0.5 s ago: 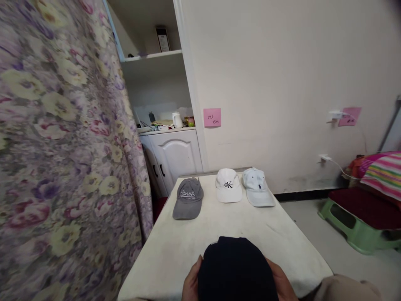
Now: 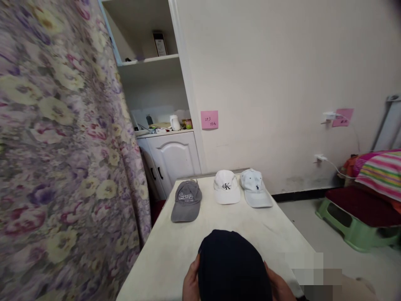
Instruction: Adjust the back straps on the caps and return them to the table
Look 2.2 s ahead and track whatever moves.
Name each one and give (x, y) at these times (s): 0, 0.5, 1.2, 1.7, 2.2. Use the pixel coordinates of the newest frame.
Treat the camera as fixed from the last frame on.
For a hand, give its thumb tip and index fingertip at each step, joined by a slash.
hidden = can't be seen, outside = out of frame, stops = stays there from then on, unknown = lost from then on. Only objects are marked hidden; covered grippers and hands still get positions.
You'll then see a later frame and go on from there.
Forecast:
navy baseball cap: (233, 268) (237, 268) (238, 266) (238, 254) (239, 243)
left hand: (205, 255)/(211, 250) (215, 252)/(225, 247) unknown
right hand: (261, 264)/(247, 269) (262, 268)/(248, 265) (264, 263)/(250, 261) unknown

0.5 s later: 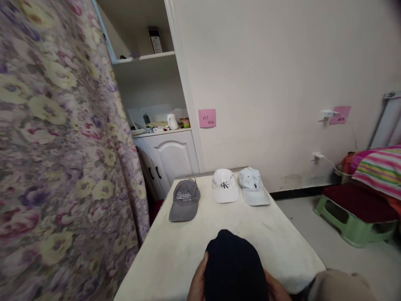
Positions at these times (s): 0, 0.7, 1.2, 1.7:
navy baseball cap: (234, 268) (235, 266) (235, 254) (236, 242)

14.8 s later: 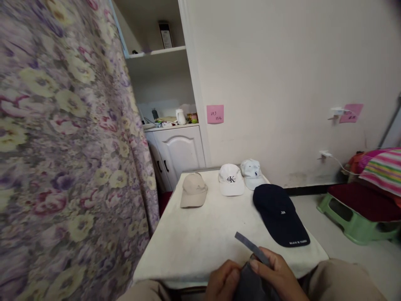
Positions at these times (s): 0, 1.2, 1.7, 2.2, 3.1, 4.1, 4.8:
gray baseball cap: (251, 283) (251, 290) (248, 287) (250, 288) (245, 289) (243, 291) (245, 295)
right hand: (251, 260)/(255, 268) (261, 248)/(262, 262) (241, 275)/(247, 275) (253, 250)/(253, 267) (248, 261)/(253, 285) (246, 274)/(254, 291) (246, 282)/(252, 290)

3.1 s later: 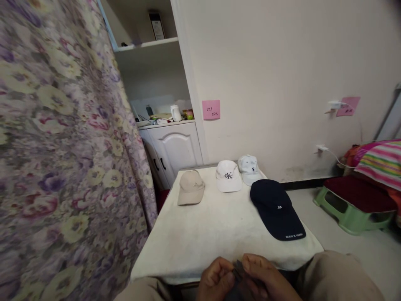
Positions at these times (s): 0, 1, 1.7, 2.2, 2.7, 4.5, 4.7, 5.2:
gray baseball cap: (240, 286) (238, 289) (240, 292) (239, 292) (239, 290) outside (216, 284) (222, 219)
left hand: (234, 275)/(234, 279) (234, 277)/(231, 277) (237, 283)/(233, 286) stops
right hand: (243, 259)/(248, 282) (241, 272)/(249, 288) (241, 279)/(248, 287) (241, 282)/(245, 286) (241, 272)/(242, 276) outside/(219, 296) (220, 269)/(224, 260) (229, 198)/(225, 193)

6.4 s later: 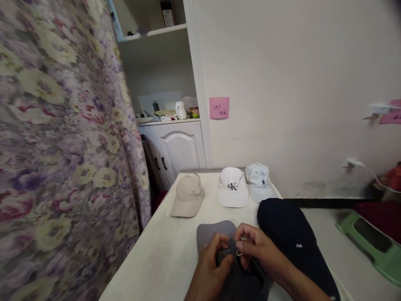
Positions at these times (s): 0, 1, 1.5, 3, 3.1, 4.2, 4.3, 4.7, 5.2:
left hand: (231, 254)/(233, 248) (238, 259)/(243, 254) (240, 260)/(242, 257) (230, 263)/(234, 256) stops
right hand: (233, 243)/(238, 243) (237, 233)/(239, 239) (238, 235)/(241, 241) (240, 250)/(240, 251) (238, 248)/(239, 248) (248, 253)/(239, 252) (248, 254)/(239, 253) (241, 253)/(237, 252) (242, 258)/(237, 254)

